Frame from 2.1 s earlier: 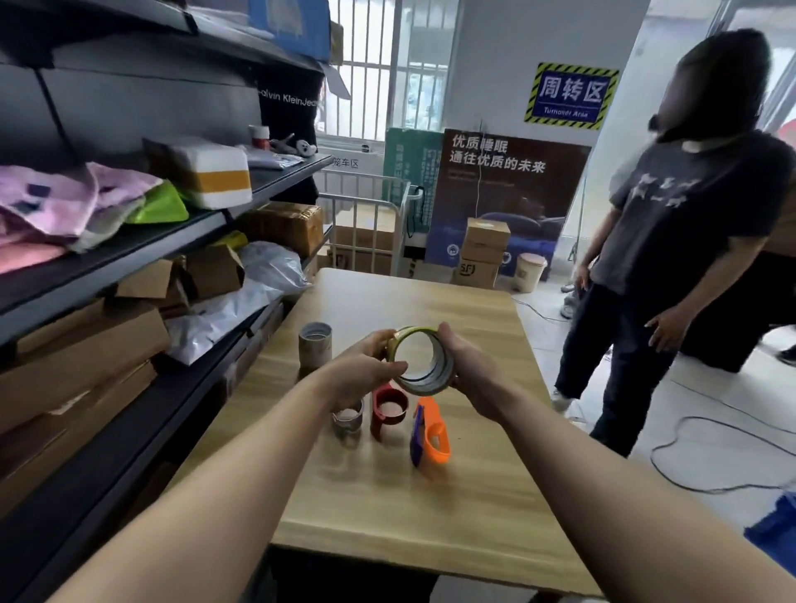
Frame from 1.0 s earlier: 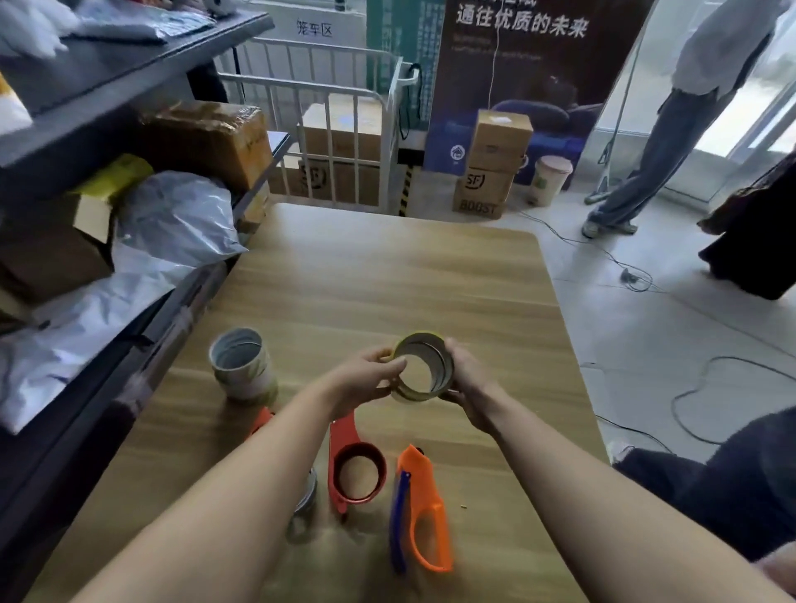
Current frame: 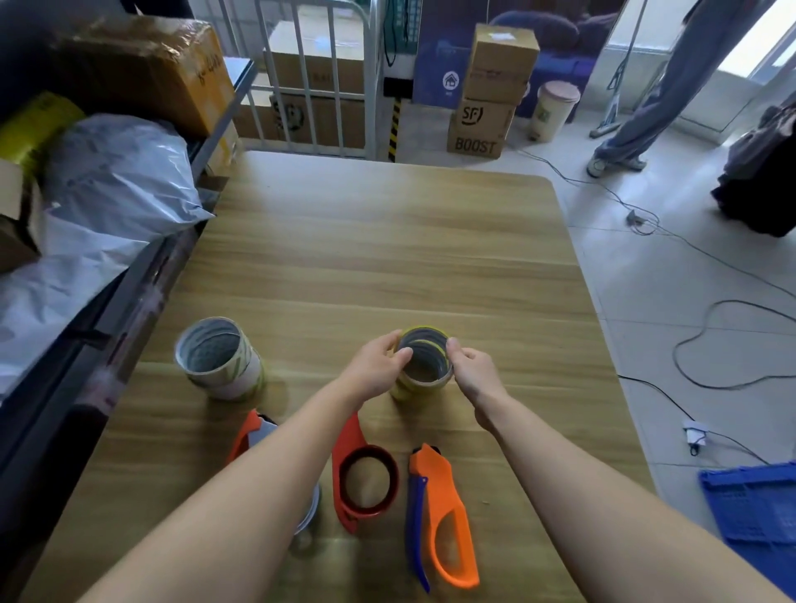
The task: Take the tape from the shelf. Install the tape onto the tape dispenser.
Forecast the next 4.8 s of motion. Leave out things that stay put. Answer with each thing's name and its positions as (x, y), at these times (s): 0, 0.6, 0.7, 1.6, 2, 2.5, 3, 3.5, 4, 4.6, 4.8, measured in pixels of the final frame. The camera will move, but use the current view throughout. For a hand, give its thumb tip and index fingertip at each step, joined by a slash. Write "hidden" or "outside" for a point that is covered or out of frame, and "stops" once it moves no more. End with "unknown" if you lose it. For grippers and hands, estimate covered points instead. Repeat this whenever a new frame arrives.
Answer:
yellow tape roll: (423, 354) (429, 376) (420, 398) (401, 466) (441, 474) (449, 489) (437, 467) (415, 492) hidden hidden hidden
yellow tape roll: (418, 383) (430, 409) stops
orange and blue tape dispenser: (440, 516) (440, 516) (440, 516) (456, 468) (466, 454) (469, 455) (440, 398) (421, 414) (413, 453) (431, 459) (427, 490)
left hand: (410, 348)/(405, 332) (412, 357)/(415, 347) (411, 385)/(412, 365) (392, 446)/(390, 420) (445, 463)/(451, 453) (447, 475)/(455, 467) (462, 516)/(432, 432) (405, 444)/(416, 412) (422, 536)/(395, 400) (408, 450)/(413, 412) (407, 511)/(416, 426)
right hand: (448, 337)/(437, 368) (461, 357)/(440, 380) (456, 374)/(434, 395) (473, 486)/(473, 474) (492, 468)/(472, 462) (512, 427)/(448, 452) (492, 422)/(434, 426) (412, 490)/(395, 432) (445, 576)/(368, 466) outside/(364, 493) outside/(372, 534)

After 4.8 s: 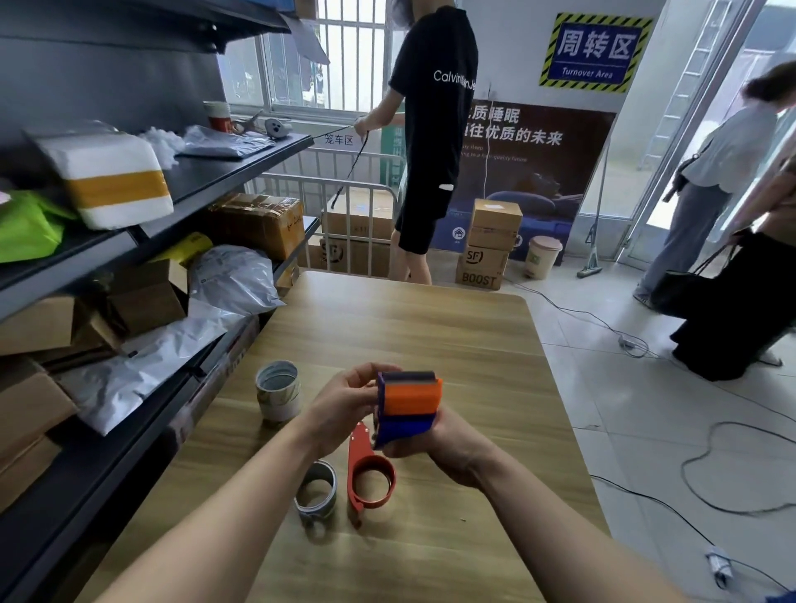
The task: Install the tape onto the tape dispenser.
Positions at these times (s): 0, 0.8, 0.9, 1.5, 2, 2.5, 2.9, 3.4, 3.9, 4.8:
yellow tape roll: hidden (391, 389) (391, 386) (389, 391) (386, 385) (377, 394) (371, 398) (368, 389) (352, 421) (332, 399)
orange and blue tape dispenser: (407, 408) (383, 424) (384, 422) (382, 427) (379, 425) (374, 429) (368, 433) (378, 422) (398, 408) (391, 389)
left hand: (395, 403)/(403, 378) (395, 400)/(397, 379) (390, 389)/(399, 377) (389, 377)/(402, 378) (392, 387)/(401, 373) (376, 374)/(389, 381) (373, 383)/(370, 390) (359, 361)/(371, 375) (369, 390)/(370, 400) (344, 368)/(328, 374)
right hand: (387, 457)/(378, 419) (377, 463)/(373, 422) (378, 462)/(375, 420) (379, 464)/(376, 424) (375, 460)/(372, 421) (371, 467)/(365, 425) (367, 472)/(360, 432) (365, 469)/(356, 438) (380, 436)/(370, 409) (377, 389)/(374, 368)

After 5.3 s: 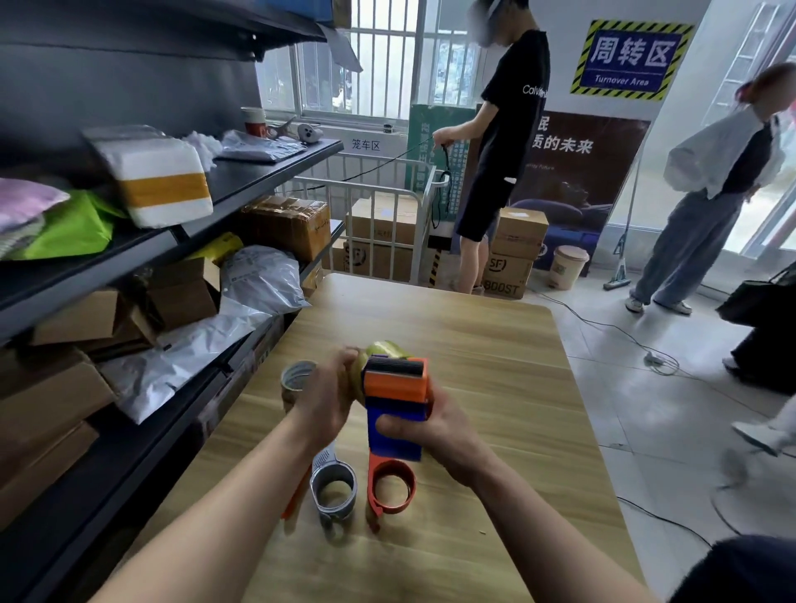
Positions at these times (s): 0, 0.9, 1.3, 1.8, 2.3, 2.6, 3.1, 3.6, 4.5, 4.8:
yellow tape roll: (373, 363) hidden hidden (406, 366) (422, 367) (423, 364) hidden hidden hidden hidden
orange and blue tape dispenser: (398, 405) (394, 394) (395, 402) (395, 404) (410, 400) (411, 395) (403, 401) (418, 405) (446, 423) (460, 432)
left hand: (360, 349)/(386, 361) (382, 385)/(398, 376) (391, 380)/(398, 376) (386, 368)/(385, 367) (404, 368)/(406, 365) (394, 359)/(402, 358) (402, 354)/(406, 354) (401, 335)/(406, 336) (411, 291)/(417, 292) (434, 310)/(435, 315)
right hand: (380, 426)/(384, 378) (376, 442)/(378, 402) (376, 449)/(384, 410) (379, 439)/(387, 397) (390, 434)/(399, 394) (392, 431)/(400, 402) (385, 441)/(395, 419) (395, 442)/(406, 431) (424, 455)/(430, 447) (441, 450)/(447, 448)

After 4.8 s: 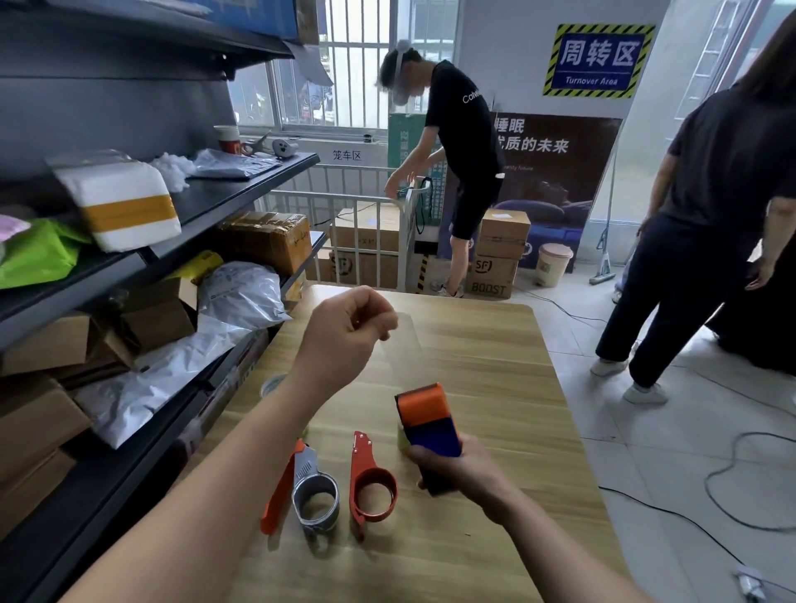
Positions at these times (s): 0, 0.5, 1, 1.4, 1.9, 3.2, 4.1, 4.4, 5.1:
orange and blue tape dispenser: (430, 435) (474, 457) (483, 498) (480, 553) (498, 593) outside outside outside outside
left hand: (391, 317)/(392, 321) (463, 433)/(471, 438) (474, 517)/(478, 517) (460, 586)/(473, 581) outside/(479, 597) outside outside outside outside
right hand: (410, 454)/(419, 452) (449, 467)/(447, 459) (488, 485)/(450, 464) (474, 544)/(447, 528) (486, 585)/(467, 544) (549, 592)/outside outside outside outside

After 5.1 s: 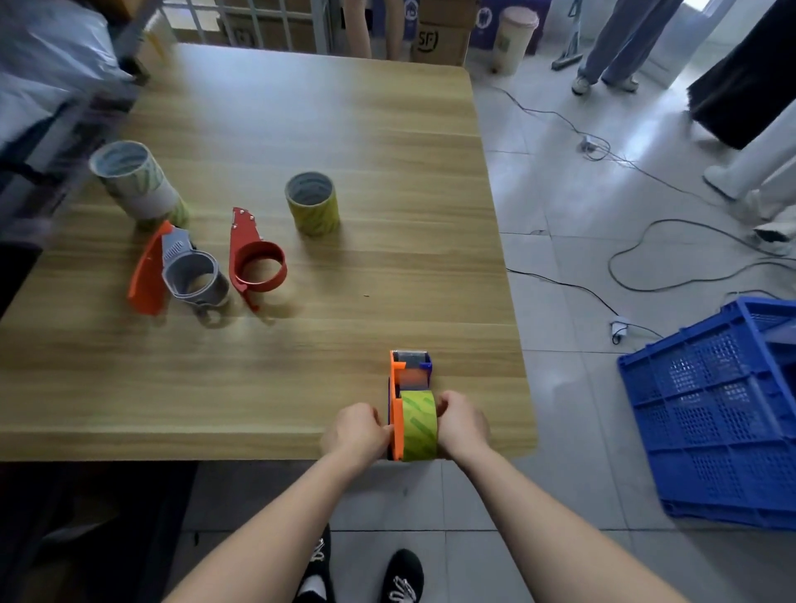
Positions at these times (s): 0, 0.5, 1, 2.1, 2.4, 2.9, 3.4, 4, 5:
orange and blue tape dispenser: (409, 404) (407, 402) (409, 402) hidden hidden hidden (403, 363) stops
red tape dispenser: (256, 261) (256, 261) (256, 261) (256, 259) (270, 265) (268, 252) (281, 211) (320, 242) (366, 237)
left hand: (389, 422)/(381, 438) (385, 405)/(405, 396) (374, 399)/(380, 386) (190, 276)/(199, 265) (202, 269)/(209, 264) (219, 229)/(222, 249) (255, 191)/(259, 195) (298, 247)/(286, 254) (309, 199)/(310, 198)
right hand: (438, 416)/(432, 418) (416, 412)/(413, 402) (436, 395)/(426, 394) (229, 271)/(252, 262) (224, 280)/(250, 272) (265, 246)/(254, 246) (254, 157)/(261, 204) (302, 200)/(310, 220) (350, 194)/(368, 223)

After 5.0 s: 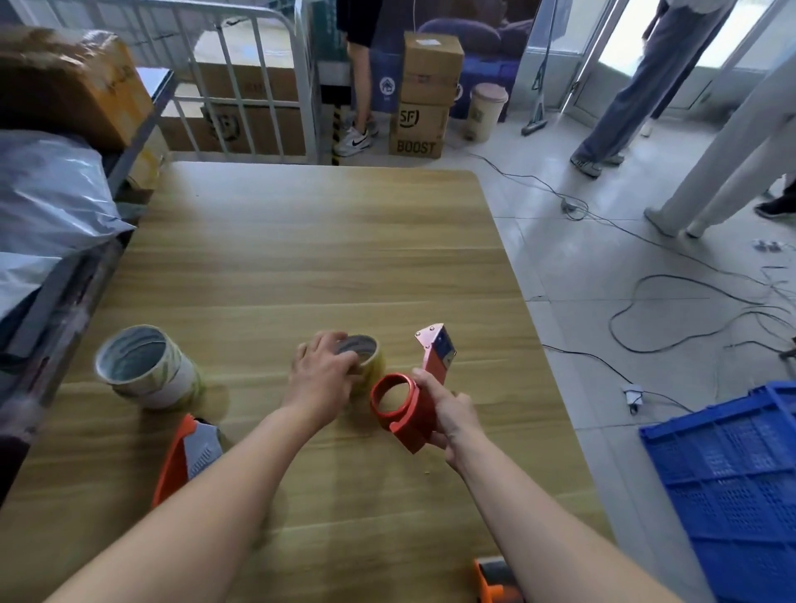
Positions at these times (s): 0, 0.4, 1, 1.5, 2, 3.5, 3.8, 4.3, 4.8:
yellow tape roll: (359, 361) (381, 365) (359, 372) (346, 384) (336, 344) (289, 375) (289, 373) (318, 345) (321, 339)
red tape dispenser: (415, 394) (414, 369) (392, 374) (390, 364) (341, 392) (283, 432) (280, 428) (314, 388) (317, 376)
left hand: (357, 371)/(356, 366) (388, 377)/(380, 377) (369, 407)/(359, 329) (359, 393)/(360, 330) (318, 372)/(326, 346) (279, 341)/(285, 333) (271, 331)/(274, 344) (273, 355)/(271, 368) (248, 374)/(256, 375)
right hand: (411, 373)/(426, 392) (403, 350)/(412, 366) (369, 379)/(376, 369) (353, 399)/(355, 365) (303, 445)/(306, 380) (269, 459)/(280, 436) (269, 462)/(277, 429) (293, 439)/(290, 389) (291, 434)/(289, 381)

